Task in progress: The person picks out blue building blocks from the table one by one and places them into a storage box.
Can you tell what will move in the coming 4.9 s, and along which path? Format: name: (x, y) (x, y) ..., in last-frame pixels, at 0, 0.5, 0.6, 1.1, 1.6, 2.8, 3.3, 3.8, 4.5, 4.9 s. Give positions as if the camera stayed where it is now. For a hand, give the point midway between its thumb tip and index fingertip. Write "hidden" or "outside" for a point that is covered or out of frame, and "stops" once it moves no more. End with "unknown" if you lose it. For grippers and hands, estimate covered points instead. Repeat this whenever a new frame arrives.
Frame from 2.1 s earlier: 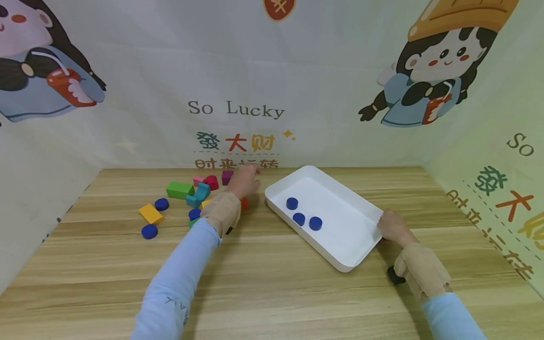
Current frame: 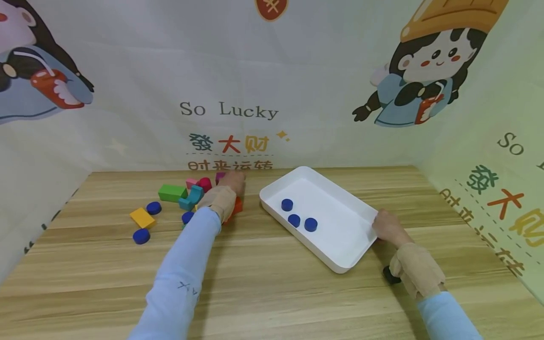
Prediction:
blue round block: hidden hidden hidden hidden hidden (261, 173) (276, 176) (290, 181) (300, 187) (300, 190)
left hand: (239, 183) (237, 185) (237, 186) (236, 186) (237, 183) (258, 174) (272, 177) (286, 181) (294, 187) (294, 189)

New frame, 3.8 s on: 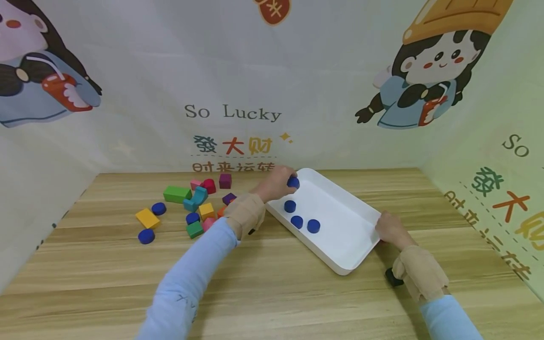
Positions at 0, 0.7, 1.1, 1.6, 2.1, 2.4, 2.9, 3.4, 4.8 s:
blue round block: (293, 182) (303, 189) (303, 192) (302, 196) (304, 197) (305, 200) (307, 203) stops
left hand: (289, 182) (297, 188) (297, 190) (295, 193) (296, 196) (297, 197) (298, 200) (299, 202) (300, 191)

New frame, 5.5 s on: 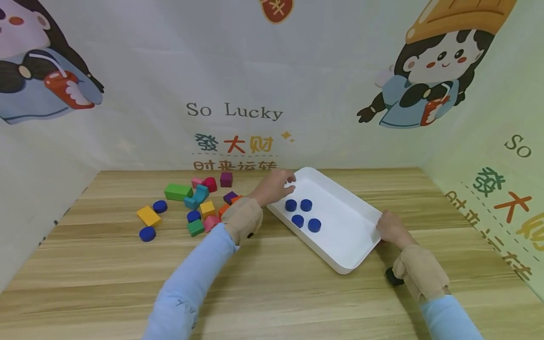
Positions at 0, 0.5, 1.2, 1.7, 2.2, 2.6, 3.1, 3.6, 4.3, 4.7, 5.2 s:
left hand: (287, 184) (276, 186) (263, 189) (252, 190) (238, 190) (226, 191) (212, 195) (203, 201) (199, 208) (198, 211) (195, 215)

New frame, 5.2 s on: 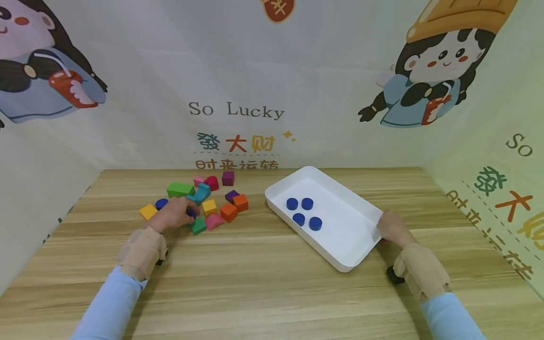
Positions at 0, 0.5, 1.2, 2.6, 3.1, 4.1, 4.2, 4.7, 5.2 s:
blue round block: (191, 212) (189, 215) (193, 200) (271, 193) (291, 197) (314, 208) (317, 210) (327, 218) (333, 227)
left hand: (197, 213) (193, 213) (198, 198) (269, 192) (288, 197) (309, 207) (311, 208) (321, 216) (326, 224)

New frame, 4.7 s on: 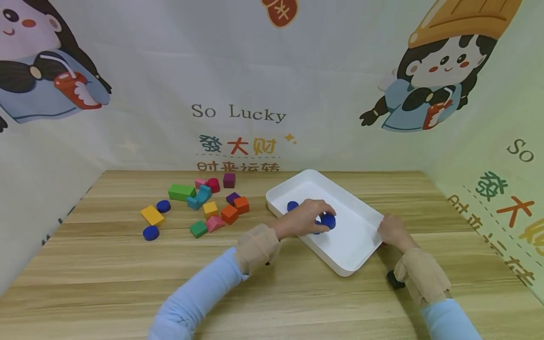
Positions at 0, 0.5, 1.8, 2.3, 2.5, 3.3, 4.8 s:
blue round block: (328, 221) (334, 230) (337, 246) stops
left hand: (322, 219) (327, 227) (327, 240) (326, 242) (326, 243) (326, 232) (276, 204)

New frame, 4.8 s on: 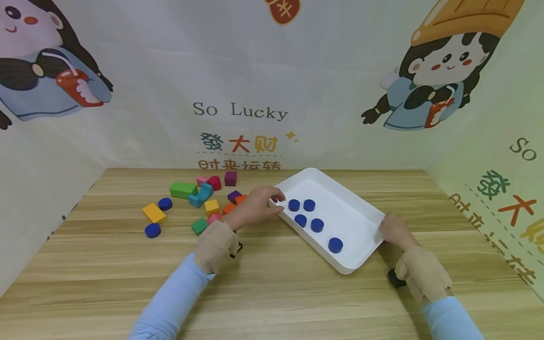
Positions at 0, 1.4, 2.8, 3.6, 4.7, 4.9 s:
left hand: (278, 202) (234, 192) (176, 202) (165, 212) (158, 226) (158, 227)

